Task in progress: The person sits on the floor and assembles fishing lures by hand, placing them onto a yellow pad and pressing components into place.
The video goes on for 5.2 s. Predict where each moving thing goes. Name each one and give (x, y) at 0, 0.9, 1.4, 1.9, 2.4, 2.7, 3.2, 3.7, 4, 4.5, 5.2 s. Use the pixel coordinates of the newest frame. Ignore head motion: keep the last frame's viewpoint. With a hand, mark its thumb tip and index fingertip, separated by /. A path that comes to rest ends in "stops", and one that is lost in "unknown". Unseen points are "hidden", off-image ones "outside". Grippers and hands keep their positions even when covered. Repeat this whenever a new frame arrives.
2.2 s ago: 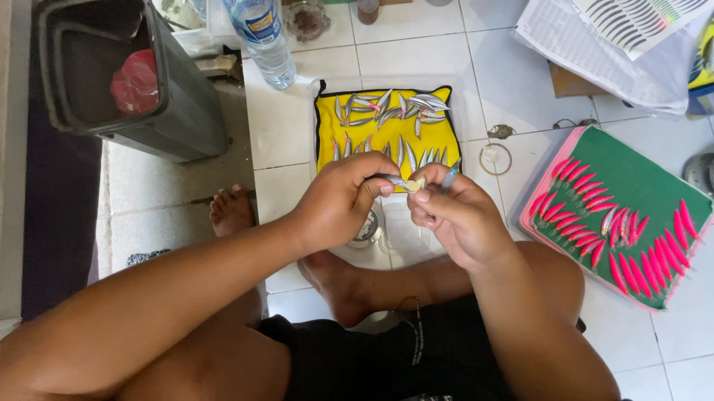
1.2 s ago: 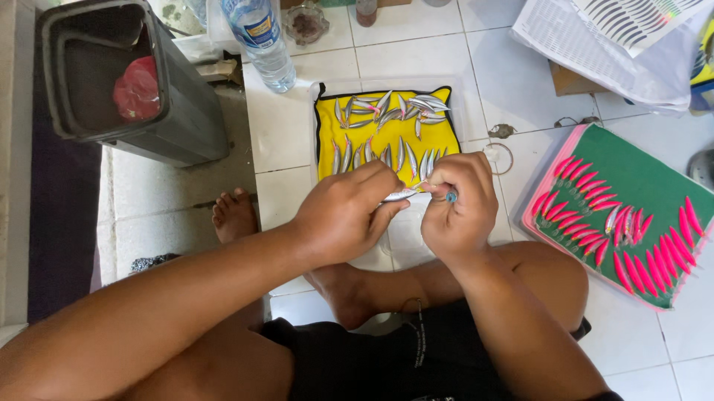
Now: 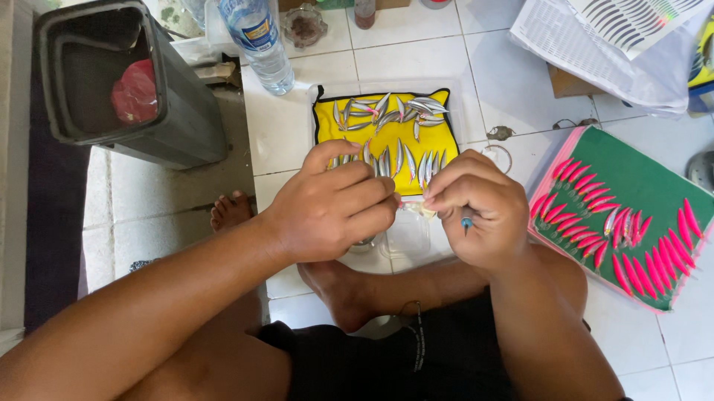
silver fishing lure with pink throat: (399, 205) (385, 190) (348, 154) (349, 167) (363, 173) (360, 179) (357, 195) (369, 193) (363, 214) (362, 202) (358, 208)
small craft knife with blue end: (466, 222) (495, 181) (434, 198) (378, 230) (373, 219) (373, 219) (427, 192) (416, 199) (409, 199) (416, 195) (428, 212)
left hand: (395, 207)/(389, 208) (395, 194)/(394, 189) (358, 159)/(355, 149) (362, 171)/(360, 160) (355, 172)/(367, 173) (351, 169)/(369, 183) (358, 173)/(371, 197) (371, 182)/(378, 201) (372, 185)/(380, 201) (355, 192)/(364, 212) (369, 190)/(373, 214)
right hand: (430, 190)/(429, 212) (452, 167)/(459, 180) (400, 196)/(403, 197) (368, 236)/(357, 236) (368, 221)/(371, 226) (369, 225)/(372, 224) (395, 180)/(395, 171) (395, 174)/(392, 174) (395, 173)/(390, 183) (391, 194)/(390, 199) (399, 197)/(385, 198)

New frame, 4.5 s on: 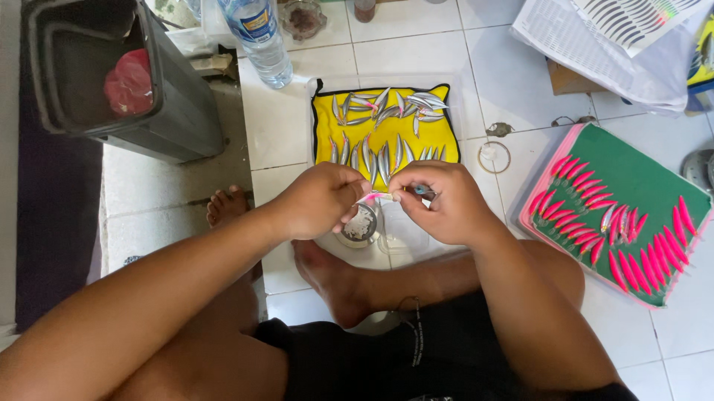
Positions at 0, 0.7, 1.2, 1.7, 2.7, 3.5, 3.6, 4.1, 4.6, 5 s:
silver fishing lure with pink throat: (366, 198) (362, 205) (363, 206) (366, 201) (372, 204) (371, 207) (372, 210) (372, 214) (367, 218) (370, 205)
small craft knife with blue end: (421, 192) (434, 208) (428, 206) (422, 207) (432, 203) (425, 204) (431, 201) (440, 203) (427, 207) (443, 198)
left hand: (358, 188)/(367, 208) (373, 186)/(377, 210) (370, 188)/(374, 216) (369, 186)/(372, 210) (372, 190)/(376, 216) (367, 195)/(373, 216) (373, 197)/(376, 223) (377, 199)/(380, 228) (382, 201)/(386, 225) (381, 215)/(381, 211)
right hand: (396, 190)/(394, 196) (404, 194)/(391, 194) (398, 199)/(390, 203) (405, 194)/(396, 192) (403, 200)/(396, 195) (405, 204)/(400, 207) (406, 204)/(399, 204) (404, 204)/(401, 206) (403, 203)/(401, 206) (411, 199)/(407, 198)

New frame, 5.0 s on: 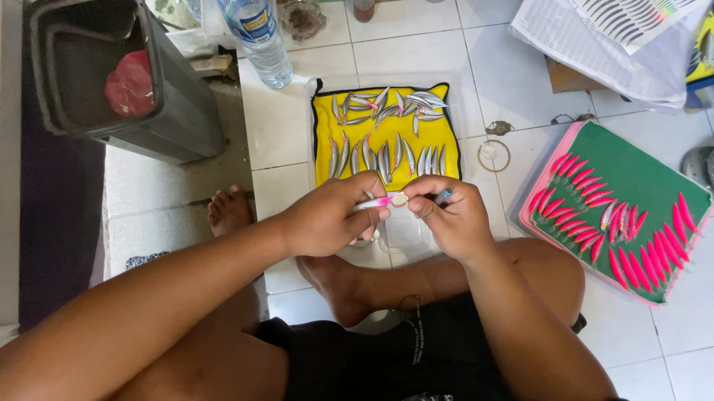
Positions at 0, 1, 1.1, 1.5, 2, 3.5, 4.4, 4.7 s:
silver fishing lure with pink throat: (370, 204) (386, 213) (386, 210) (376, 202) (386, 204) (401, 227) (381, 224) (376, 217)
small craft knife with blue end: (443, 196) (434, 197) (434, 197) (439, 197) (446, 196) (463, 201) hidden hidden
left hand: (381, 214)/(381, 209) (382, 212)/(394, 230) (380, 209)/(391, 222) (383, 207)/(387, 212) (390, 211)/(387, 199) (405, 230)/(403, 215) (399, 227)/(415, 222) (390, 217)/(409, 215)
right hand: (411, 197)/(407, 197) (407, 200)/(405, 203) (407, 197)/(403, 201) (401, 194)/(397, 193) (406, 198)/(402, 197) (435, 208)/(430, 214) (388, 217)/(383, 210) (385, 213)/(379, 210)

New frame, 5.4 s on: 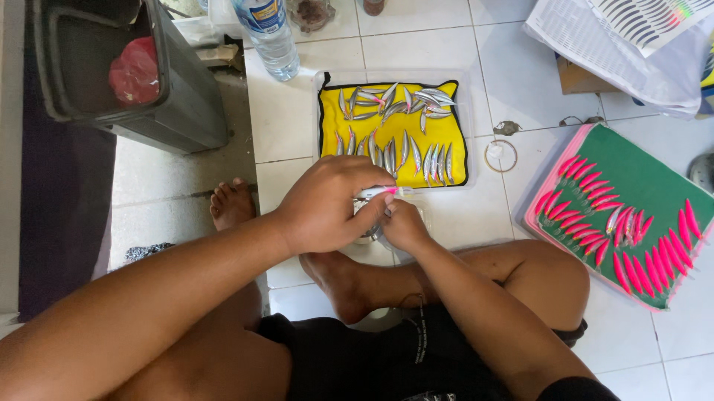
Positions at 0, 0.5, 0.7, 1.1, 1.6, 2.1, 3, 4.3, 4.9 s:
silver fishing lure with pink throat: (375, 193) (374, 195) (372, 194) (372, 196) (375, 202) (380, 202) (384, 188) (357, 161) (345, 136)
small craft knife with blue end: hidden (385, 215) (386, 210) (412, 188) (416, 208) (408, 199) (428, 184) (422, 192) (399, 218)
left hand: (382, 194)/(400, 187) (380, 197)/(393, 191) (378, 197)/(390, 192) (378, 199)/(386, 193) (372, 207)/(371, 202) (374, 205)/(368, 203) (387, 188)/(375, 188) (377, 162)/(368, 154) (347, 138)/(341, 140)
right hand: (380, 210)/(381, 216) (383, 215)/(383, 215) (381, 213)/(382, 216) (394, 189)/(391, 183) (392, 202)/(381, 197) (399, 198)/(392, 200) (402, 182)/(400, 180) (404, 203)/(399, 202) (370, 230)/(374, 223)

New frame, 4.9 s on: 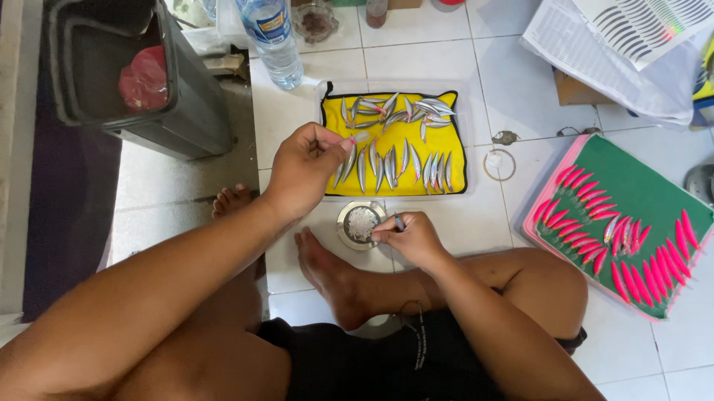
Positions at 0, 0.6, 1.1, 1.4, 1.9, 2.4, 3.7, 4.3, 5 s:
silver fishing lure with pink throat: (346, 143) (343, 134) (337, 135) (339, 135) (333, 139) (336, 139) (338, 185) (348, 184) (335, 165)
small craft knife with blue end: (398, 224) (391, 233) (395, 226) (384, 231) (381, 230) (382, 230) (387, 217) (376, 200) hidden
left hand: (348, 144)/(342, 146) (341, 135)/(339, 139) (333, 135)/(333, 138) (335, 136)/(334, 138) (324, 132)/(339, 135) (327, 136)/(337, 140) (347, 179)/(336, 171) (340, 164)/(328, 166) (292, 172)/(296, 169)
right hand: (370, 235)/(373, 228) (369, 238)/(364, 234) (369, 237)/(373, 231) (372, 231)/(372, 239) (370, 235)/(371, 235) (371, 236)/(372, 232) (365, 221)/(366, 203) (350, 202)/(356, 194) (330, 166)/(349, 167)

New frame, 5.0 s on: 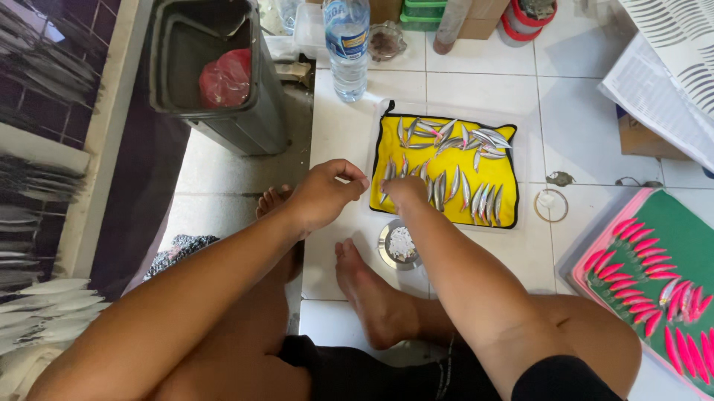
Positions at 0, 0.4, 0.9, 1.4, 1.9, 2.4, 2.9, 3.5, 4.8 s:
silver fishing lure with pink throat: (393, 170) (393, 170) (387, 184) (398, 182) (438, 233) (441, 241) (436, 250) (439, 257) (444, 257)
small craft knife with blue end: hidden hidden hidden (426, 169) (484, 230) (486, 231) (476, 233) (475, 230) (477, 224)
left hand: (361, 186)/(363, 183) (350, 194)/(354, 192) (352, 194)/(356, 192) (374, 200)/(375, 195) (442, 240)/(462, 211) (455, 248)/(457, 205) (452, 227)/(461, 219) (458, 231)/(466, 224) (460, 229)/(470, 215)
right hand: (382, 182)/(399, 186) (390, 174)/(394, 184) (387, 172)/(396, 173) (405, 174)/(410, 167) (440, 226)/(451, 213) (485, 235)/(476, 220) (478, 237)/(470, 224) (480, 236)/(476, 225) (485, 228)/(479, 219)

